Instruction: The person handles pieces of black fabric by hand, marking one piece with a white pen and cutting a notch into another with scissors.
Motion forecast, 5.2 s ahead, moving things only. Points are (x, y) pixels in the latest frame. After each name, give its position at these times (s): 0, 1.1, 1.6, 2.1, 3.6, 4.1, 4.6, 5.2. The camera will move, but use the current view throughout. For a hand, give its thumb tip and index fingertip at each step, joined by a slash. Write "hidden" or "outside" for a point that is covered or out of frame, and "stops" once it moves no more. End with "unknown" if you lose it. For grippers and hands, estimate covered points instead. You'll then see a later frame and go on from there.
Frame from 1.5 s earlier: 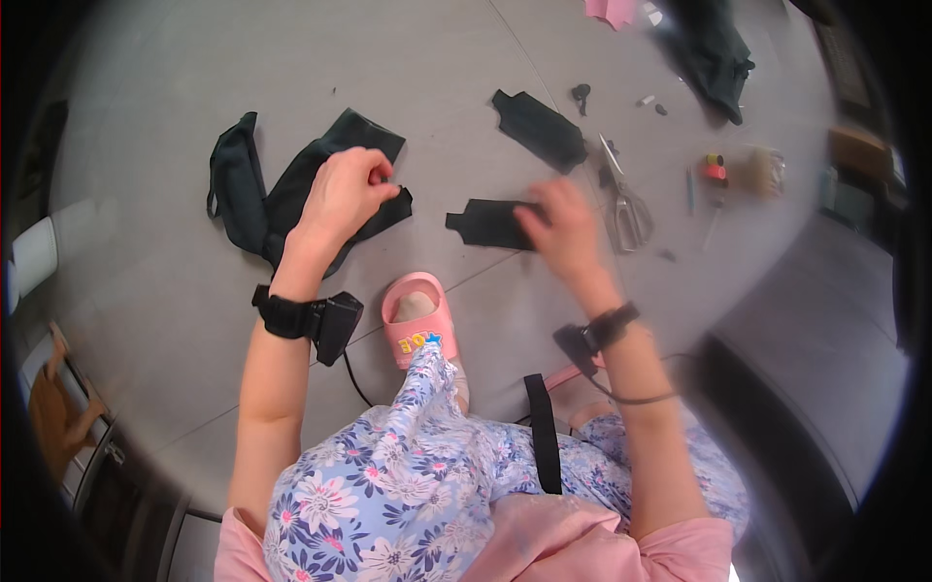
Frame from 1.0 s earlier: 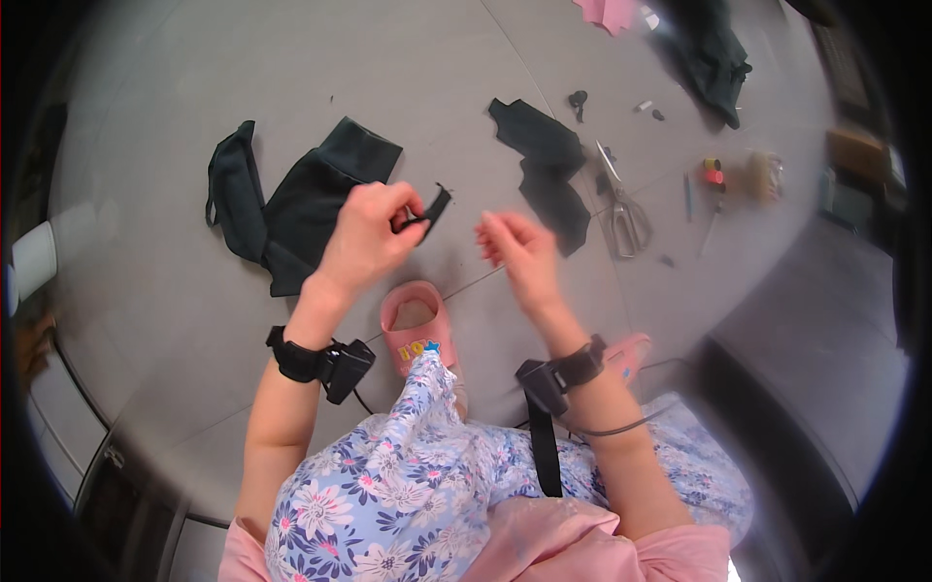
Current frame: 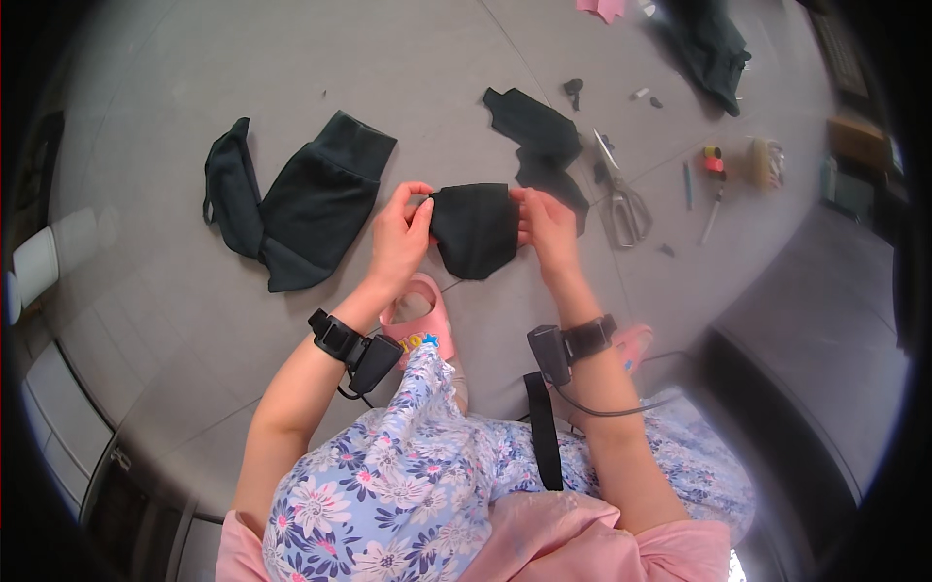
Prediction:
narrow black fabric piece: (552, 180) (552, 180) (552, 180) (552, 180) (464, 217) (466, 219) (500, 200) (504, 200)
left hand: (432, 204)/(430, 198) (446, 234)/(439, 191) (463, 188)/(486, 175) (415, 182)/(435, 178) (435, 180)/(447, 195) (438, 193)/(435, 198) (472, 174)/(470, 168) (476, 155)/(468, 162)
right hand: (522, 196)/(510, 198) (538, 218)/(548, 202) (524, 234)/(534, 228) (476, 272)/(474, 259) (481, 225)/(490, 203) (491, 232)/(503, 226) (526, 211)/(529, 208) (526, 214)/(528, 212)

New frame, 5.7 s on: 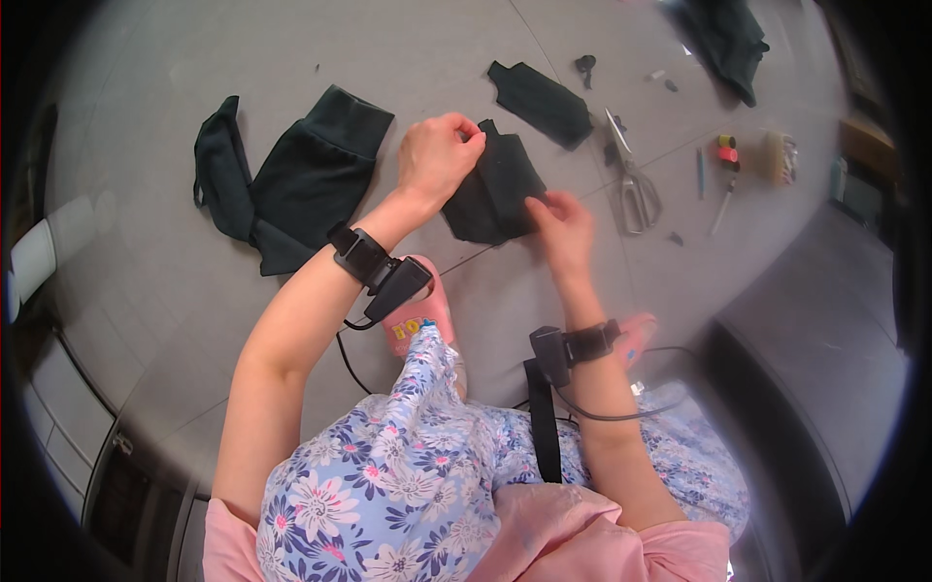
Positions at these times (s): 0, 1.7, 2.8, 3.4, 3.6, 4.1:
narrow black fabric piece: (542, 103) (535, 99) (462, 201) stops
left hand: (479, 134)/(467, 136) (426, 162)/(431, 149) (430, 168)/(421, 162) (422, 154)/(419, 150) stops
right hand: (530, 199)/(540, 202) (559, 131)/(566, 122) (490, 223)/(491, 230) (494, 224)/(500, 230) (491, 226)/(498, 234) (491, 228)/(501, 238)

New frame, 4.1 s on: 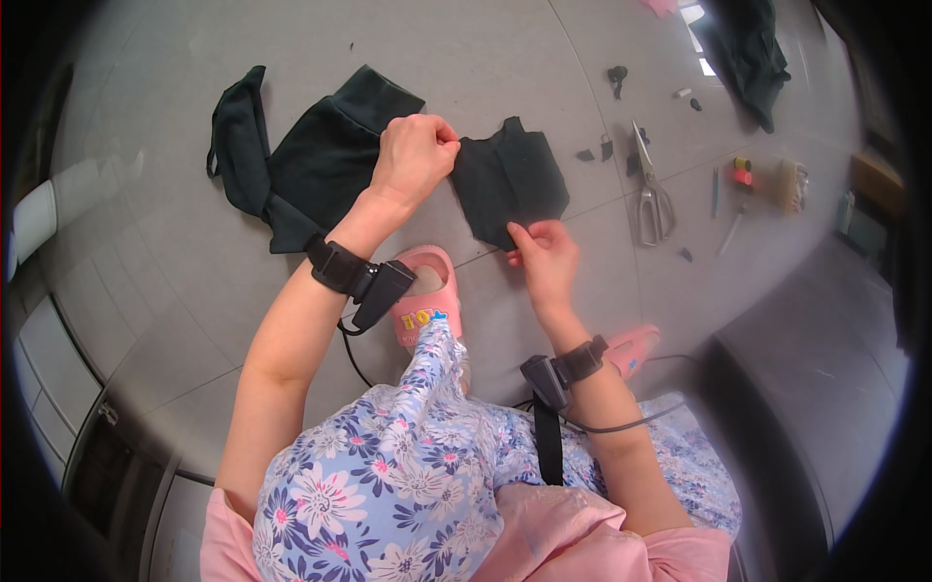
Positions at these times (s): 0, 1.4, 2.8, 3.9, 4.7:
narrow black fabric piece: (485, 194) (486, 193) (481, 190) (487, 183) (470, 165)
left hand: (451, 142)/(447, 138) (451, 144)/(444, 139) (444, 207)/(448, 194) (447, 178)/(441, 173) (445, 149)/(440, 144)
right hand: (513, 225)/(521, 236) (528, 225)/(540, 233) (539, 202)/(539, 190) (479, 228)/(482, 220) (554, 146)/(559, 141)

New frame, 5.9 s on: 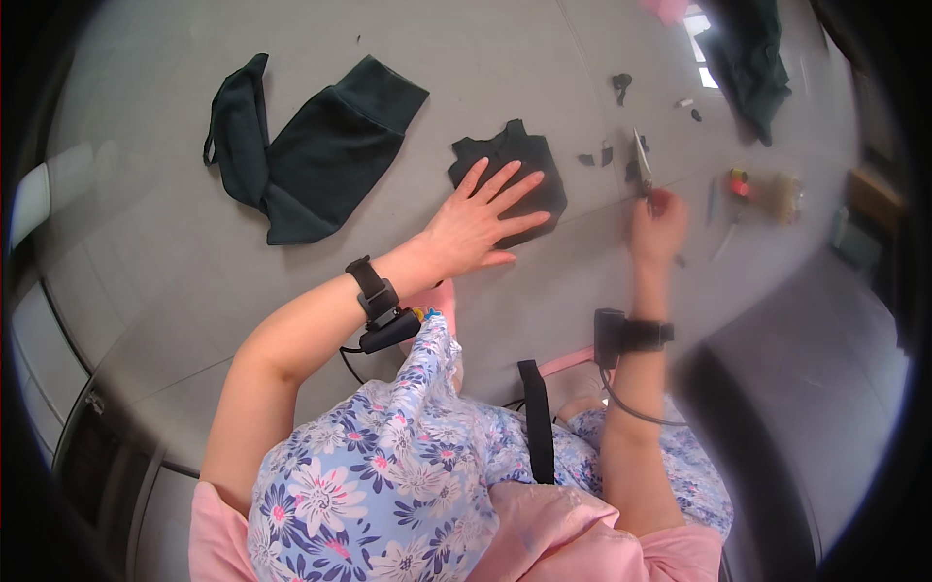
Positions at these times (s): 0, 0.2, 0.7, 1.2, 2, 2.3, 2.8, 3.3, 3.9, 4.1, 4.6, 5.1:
narrow black fabric piece: (533, 159) (533, 159) (533, 159) (525, 172) (529, 169) (522, 169) (536, 172) (539, 178) (542, 180) (541, 177) (543, 171) (539, 169)
narrow black fabric piece: (475, 166) (475, 166) (475, 166) (489, 189) (493, 189) (497, 190) (513, 191) (515, 190) (520, 189) stops
left hand: (508, 260)/(547, 216) (503, 258)/(541, 217) (442, 139)/(441, 132) (455, 146)/(453, 141) (475, 161)/(460, 124) (480, 176)/(470, 111) (510, 150)/(498, 104) (515, 152)/(507, 142) (515, 143)/(508, 149) (518, 147)/(512, 155) (514, 143)/(502, 150) (513, 140)/(500, 146)
right hand: (644, 198)/(654, 194) (624, 183)/(632, 177) (558, 178)/(564, 175) (558, 178)/(561, 173) (544, 169)/(554, 163) (539, 166)/(546, 156) (542, 160)/(545, 148) (529, 159)/(542, 146) (534, 156)/(541, 156) (538, 161)/(544, 158) (536, 164)/(553, 157) (535, 158)/(546, 159)

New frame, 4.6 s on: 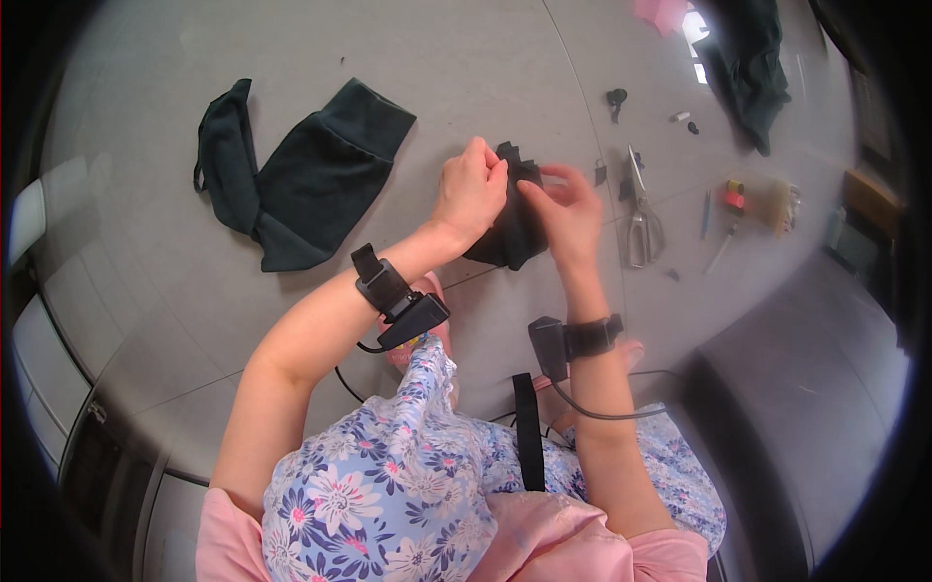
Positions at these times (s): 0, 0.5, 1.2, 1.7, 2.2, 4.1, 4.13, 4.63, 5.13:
narrow black fabric piece: (527, 208) (523, 209) (534, 239) (574, 263) (625, 304) (561, 247) (561, 247) (569, 227) (587, 242)
narrow black fabric piece: (514, 212) (513, 215) (529, 239) (570, 259) (617, 299) (558, 246) (558, 246) (567, 227) (584, 241)
left hand: (503, 163)/(491, 170) (502, 160)/(488, 166) (508, 217)/(525, 198) (573, 238)/(598, 242) (640, 288)/(644, 301) (591, 231)/(586, 169) (592, 231)/(587, 169) (597, 229)/(594, 169) (609, 235)/(611, 183)
right hand: (525, 184)/(543, 175) (524, 178)/(536, 178) (547, 214)/(554, 204) (611, 273)/(613, 254) (648, 327)/(648, 282) (580, 242)/(585, 241) (580, 242)/(585, 241) (597, 240)/(602, 227) (608, 240)/(590, 227)

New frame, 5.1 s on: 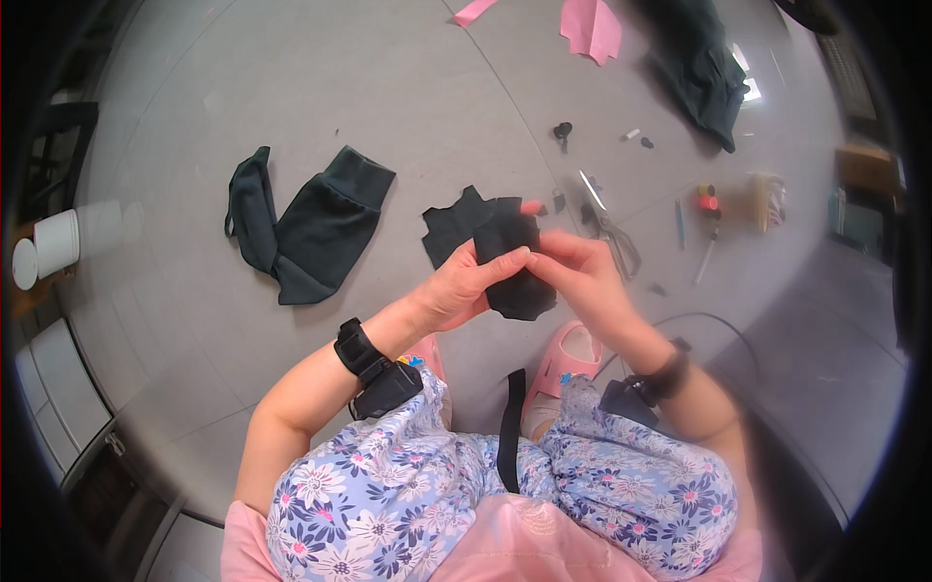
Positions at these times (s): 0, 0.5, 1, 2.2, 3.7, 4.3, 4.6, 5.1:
wide black vest-shaped fabric piece: (456, 227) (456, 227) (456, 227) (456, 227) (500, 228) (506, 217) stops
narrow black fabric piece: (514, 262) (522, 263) (531, 279) (542, 279) (550, 250) (552, 227) stops
narrow black fabric piece: (513, 262) (521, 263) (529, 279) (540, 279) (550, 250) (552, 227) stops
silver scissors: (607, 224) (607, 224) (607, 224) (607, 224) (607, 224) (628, 219) (641, 224) (632, 258)
left hand: (524, 251)/(532, 207) (516, 236)/(542, 213) (531, 276)/(553, 265) (551, 272)/(566, 289) (479, 244)/(476, 239) (520, 266)/(520, 246) (482, 232)/(491, 216) (528, 236)/(550, 207)
right hand: (529, 257)/(516, 248) (536, 257)/(539, 248) (545, 270)/(537, 253) (551, 248)/(547, 236) (557, 205)/(550, 198) (623, 267)/(635, 264) (633, 267)/(640, 264) (612, 252)/(625, 266)

